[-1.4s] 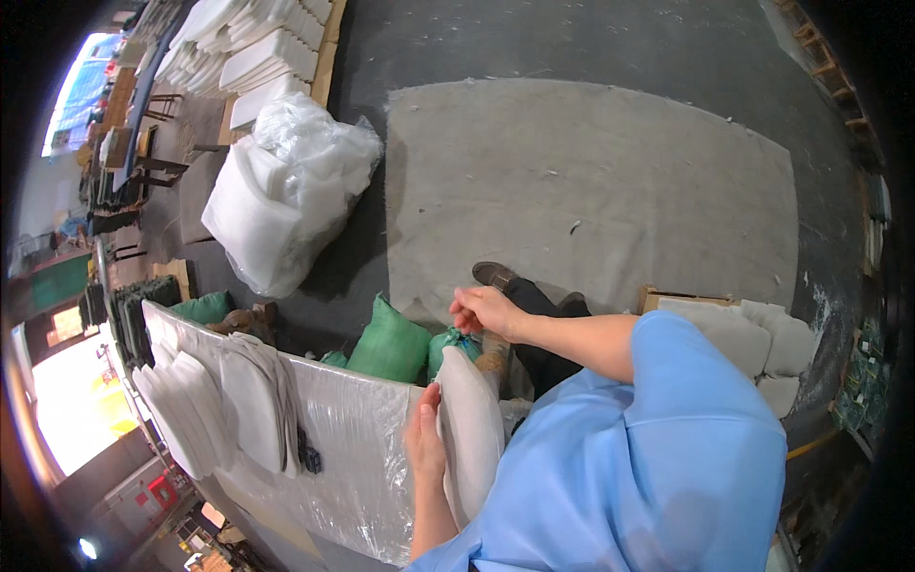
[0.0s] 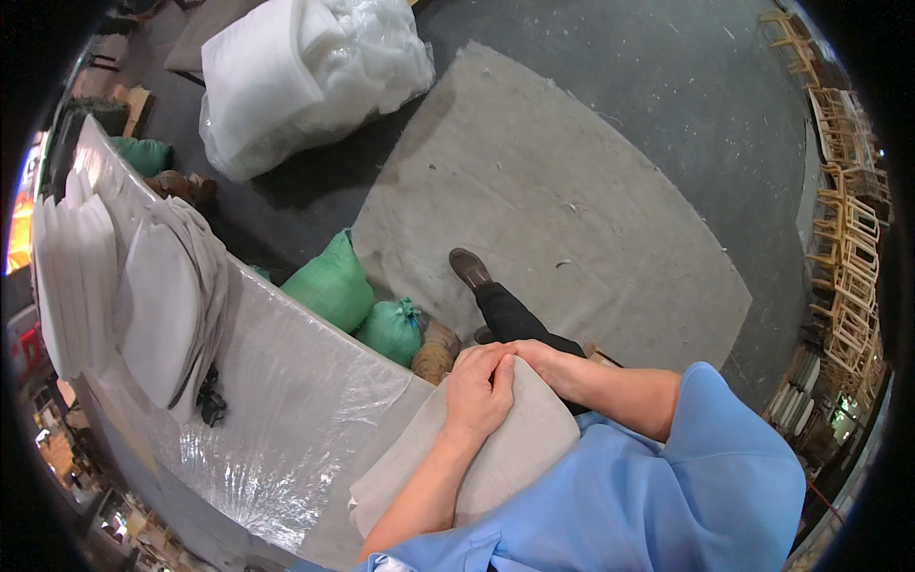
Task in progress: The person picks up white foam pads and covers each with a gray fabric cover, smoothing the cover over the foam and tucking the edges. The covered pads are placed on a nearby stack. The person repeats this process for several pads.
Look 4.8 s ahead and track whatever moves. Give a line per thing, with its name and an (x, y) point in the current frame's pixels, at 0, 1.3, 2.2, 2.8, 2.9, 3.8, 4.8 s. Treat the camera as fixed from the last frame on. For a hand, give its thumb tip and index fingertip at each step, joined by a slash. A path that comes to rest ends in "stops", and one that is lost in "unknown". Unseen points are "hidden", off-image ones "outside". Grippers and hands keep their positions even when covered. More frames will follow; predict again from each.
padded chair panel in gray fabric cover: (483, 450) (486, 451) (479, 444) (415, 454) (404, 459) (451, 475) (354, 521)
left hand: (507, 359)/(509, 352) (502, 371)/(504, 347) (469, 386)/(469, 363) (346, 514)/(346, 516) (352, 520)/(353, 514) (384, 530)/(386, 506) (302, 475)/(304, 417)
right hand: (493, 352)/(475, 364) (509, 300)/(465, 325) (444, 298)/(422, 312) (459, 313)/(426, 341) (454, 317)/(420, 342) (495, 495)/(441, 468) outside/(329, 536)

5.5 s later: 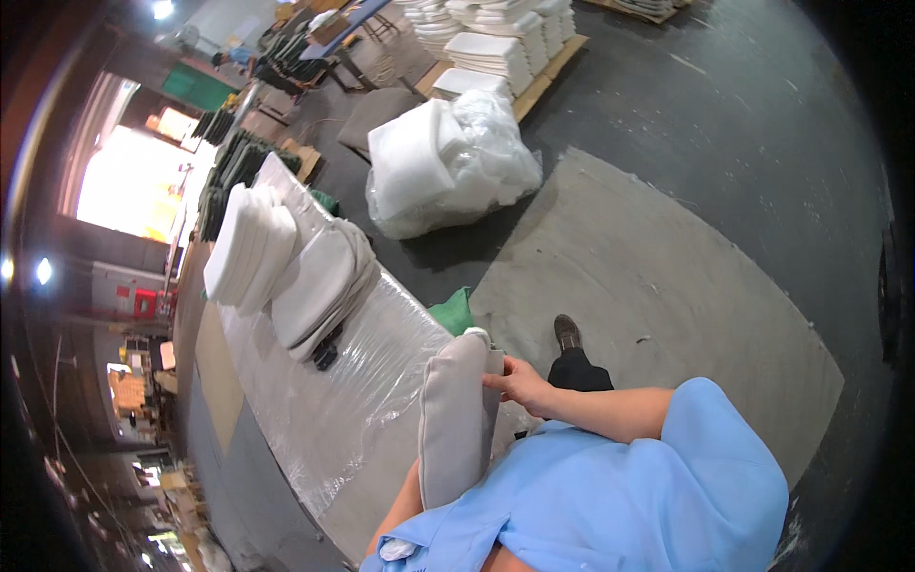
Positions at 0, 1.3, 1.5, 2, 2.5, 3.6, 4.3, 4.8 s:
padded chair panel in gray fabric cover: (457, 422) (468, 420) (469, 421) (470, 421) (476, 427) (511, 410) (514, 423) (518, 417)
left hand: (449, 401)/(455, 403) (514, 346)/(505, 346) (513, 354)/(505, 348) (513, 352)/(510, 352) (510, 358)/(505, 362) (533, 319)/(545, 327) (472, 352)/(476, 353) (490, 429)/(481, 435)
right hand: (476, 376)/(480, 371) (513, 357)/(501, 364) (513, 357)/(502, 369) (515, 359)/(504, 370) (515, 363)/(506, 373) (523, 364)/(512, 374) (523, 368)/(518, 378) (488, 359)/(508, 358)

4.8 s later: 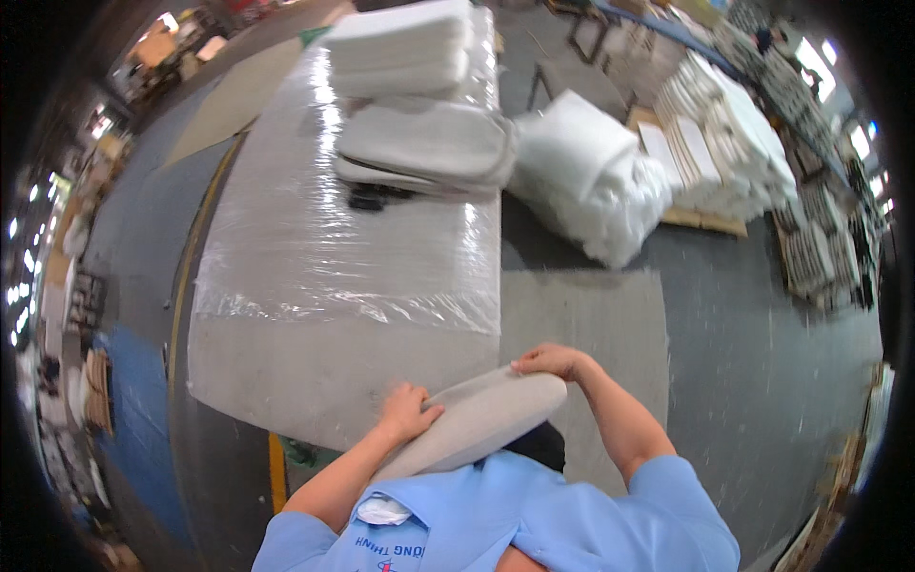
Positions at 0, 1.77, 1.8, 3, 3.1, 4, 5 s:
padded chair panel in gray fabric cover: (475, 422) (444, 399) (447, 399) (446, 408) (452, 411) (460, 424) (454, 432)
left hand: (442, 407)/(426, 401) (395, 410)/(394, 417) (399, 414)/(396, 421) (391, 420)/(390, 423) (401, 407)/(397, 414) (409, 395)/(409, 407) (394, 419)/(390, 432)
right hand: (507, 362)/(513, 374) (433, 334)/(444, 330) (436, 337)/(447, 330) (431, 321)/(443, 321) (433, 321)/(446, 321) (432, 364)/(446, 358) (432, 368)/(443, 360)

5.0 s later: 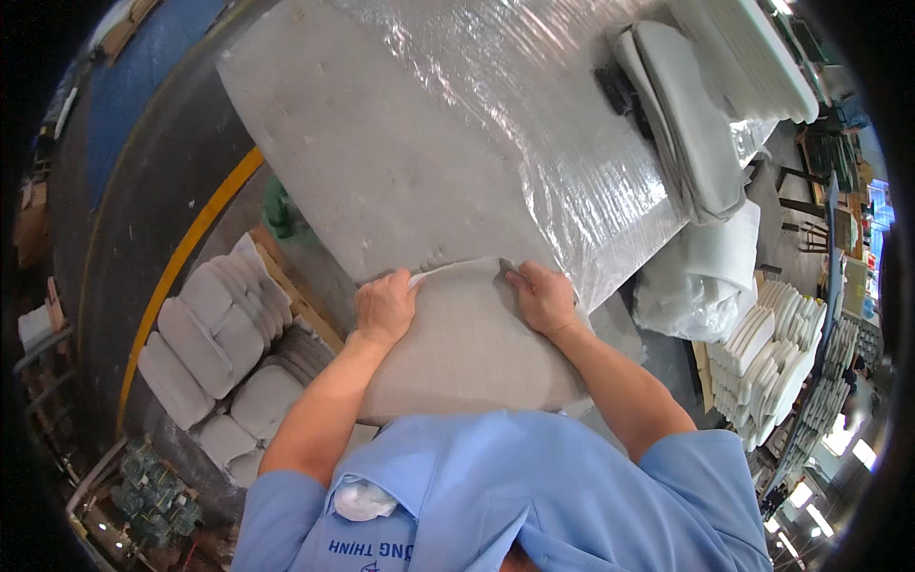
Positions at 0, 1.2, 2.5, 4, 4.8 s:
left hand: (423, 280)/(405, 287) (414, 314)/(419, 299) (334, 327)/(353, 306) (470, 275)/(449, 282) (434, 295)/(408, 295)
right hand: (510, 277)/(523, 279) (519, 313)/(513, 294) (594, 291)/(575, 293) (548, 268)/(541, 276) (550, 259)/(544, 268)

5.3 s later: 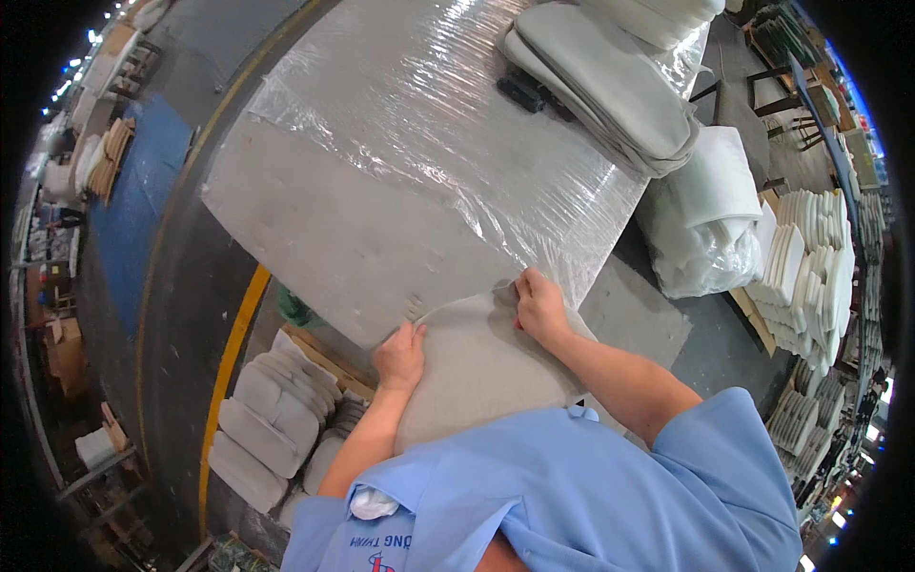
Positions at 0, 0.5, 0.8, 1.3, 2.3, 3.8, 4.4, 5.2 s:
padded chair panel in gray fabric cover: (479, 365) (483, 356) (479, 363) (523, 275) (480, 351) (493, 349) (513, 348) (487, 363)
left hand: (425, 324)/(412, 338) (381, 364)/(357, 351) (377, 376)/(379, 372) (404, 359)/(421, 341) (440, 324)/(429, 322) (394, 375)/(380, 364) (401, 349)/(392, 352) (378, 367)/(387, 377)
right hand: (518, 277)/(520, 285) (603, 280)/(603, 265) (598, 324)/(583, 315) (569, 365)/(584, 287) (481, 313)/(472, 277) (568, 318)/(569, 328) (557, 305)/(566, 314) (542, 279)/(549, 297)

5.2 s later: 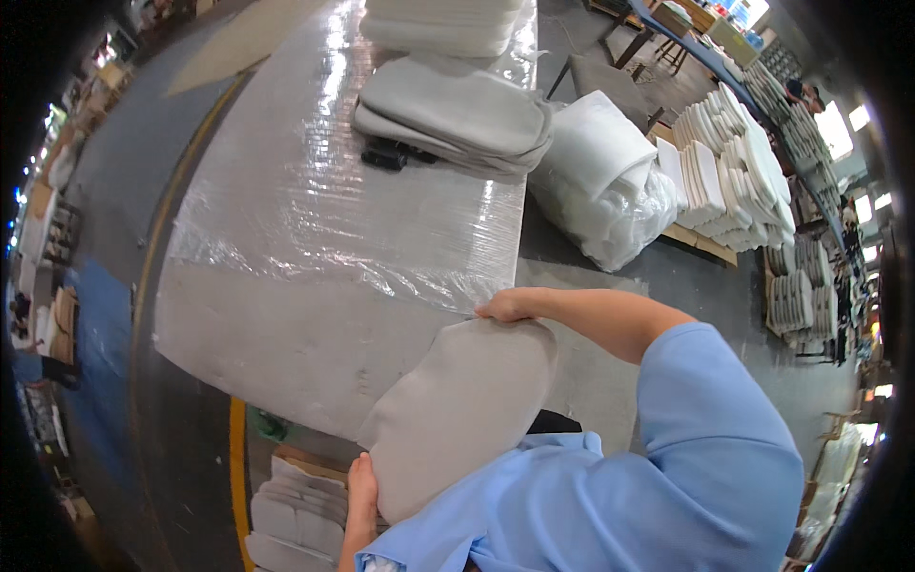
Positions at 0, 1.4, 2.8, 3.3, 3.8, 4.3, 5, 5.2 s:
padded chair panel in gray fabric cover: (457, 408) (403, 369) (388, 370) (388, 383) (399, 362) (393, 356) (397, 363) (420, 333)
left hand: (362, 448)/(375, 456) (296, 293)/(295, 277) (314, 199)/(346, 213) (308, 218)/(359, 232) (285, 243)/(313, 236) (238, 358)/(251, 352) (423, 485)/(379, 455) (455, 443)/(395, 403)
right hand: (472, 310)/(489, 325) (393, 330)/(382, 314) (297, 290)/(299, 297) (308, 312)/(310, 313) (333, 293)/(318, 274) (545, 367)/(530, 346) (426, 179)/(387, 208) (396, 184)/(389, 181)

